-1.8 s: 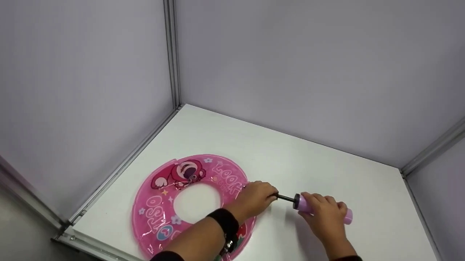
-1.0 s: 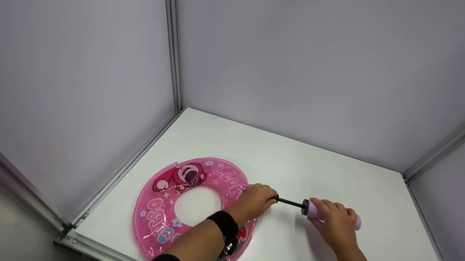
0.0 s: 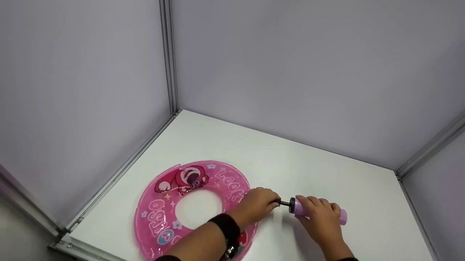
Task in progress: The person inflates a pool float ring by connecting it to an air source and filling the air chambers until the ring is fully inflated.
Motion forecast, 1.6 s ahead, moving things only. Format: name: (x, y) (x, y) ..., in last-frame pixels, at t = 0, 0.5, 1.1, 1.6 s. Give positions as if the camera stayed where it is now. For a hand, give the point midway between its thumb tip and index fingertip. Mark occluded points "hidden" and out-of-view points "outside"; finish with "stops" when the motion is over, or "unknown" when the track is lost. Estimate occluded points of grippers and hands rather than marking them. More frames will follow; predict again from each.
purple hand air pump: (303, 208) (317, 215) (300, 211) (324, 225)
right hand: (298, 206) (311, 212) (293, 208) (320, 221)

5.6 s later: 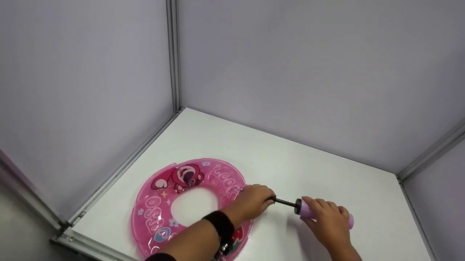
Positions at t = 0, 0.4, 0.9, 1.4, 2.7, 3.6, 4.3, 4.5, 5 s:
purple hand air pump: (309, 209) (326, 216) (298, 202) (294, 202) (291, 200) (327, 217) (291, 201) (297, 203) (324, 215)
right hand: (303, 206) (321, 214) (290, 200) (285, 199) (283, 198) (322, 213) (283, 198) (289, 202) (319, 212)

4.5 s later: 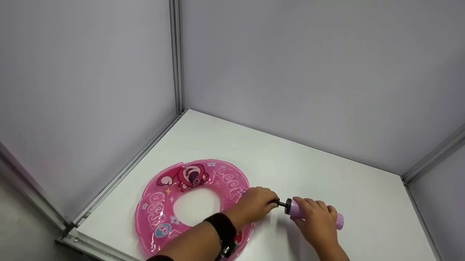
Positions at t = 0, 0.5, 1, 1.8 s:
purple hand air pump: (301, 209) (328, 222) (294, 204) (331, 223)
right hand: (293, 207) (323, 219) (286, 202) (326, 220)

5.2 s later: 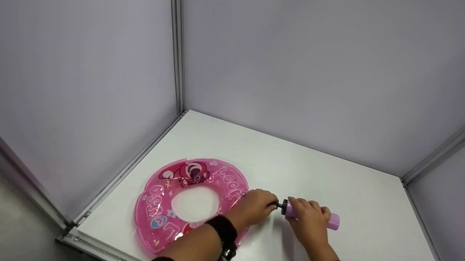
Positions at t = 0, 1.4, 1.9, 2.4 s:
purple hand air pump: hidden (297, 211) (299, 213) (327, 230)

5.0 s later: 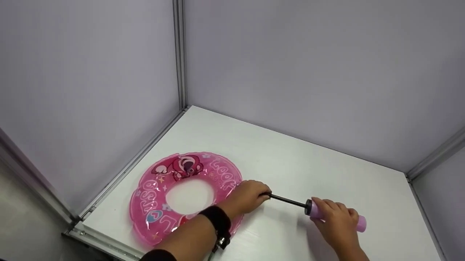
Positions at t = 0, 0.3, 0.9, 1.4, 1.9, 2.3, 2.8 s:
purple hand air pump: (316, 210) (315, 212) (284, 202) (316, 215) (292, 205) (283, 203) (306, 219)
right hand: (310, 206) (309, 208) (277, 199) (310, 211) (285, 201) (276, 199) (304, 215)

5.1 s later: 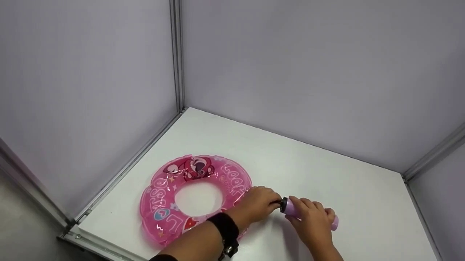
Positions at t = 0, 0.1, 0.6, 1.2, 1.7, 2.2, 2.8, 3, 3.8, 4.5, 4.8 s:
purple hand air pump: (296, 209) (299, 209) (332, 224) (297, 207) (317, 213) (310, 208) (299, 205) (309, 208) (302, 204) (315, 207) (331, 210)
right hand: (289, 204) (292, 206) (327, 220) (289, 203) (312, 211) (304, 207) (292, 203) (302, 205) (293, 200) (311, 205) (327, 207)

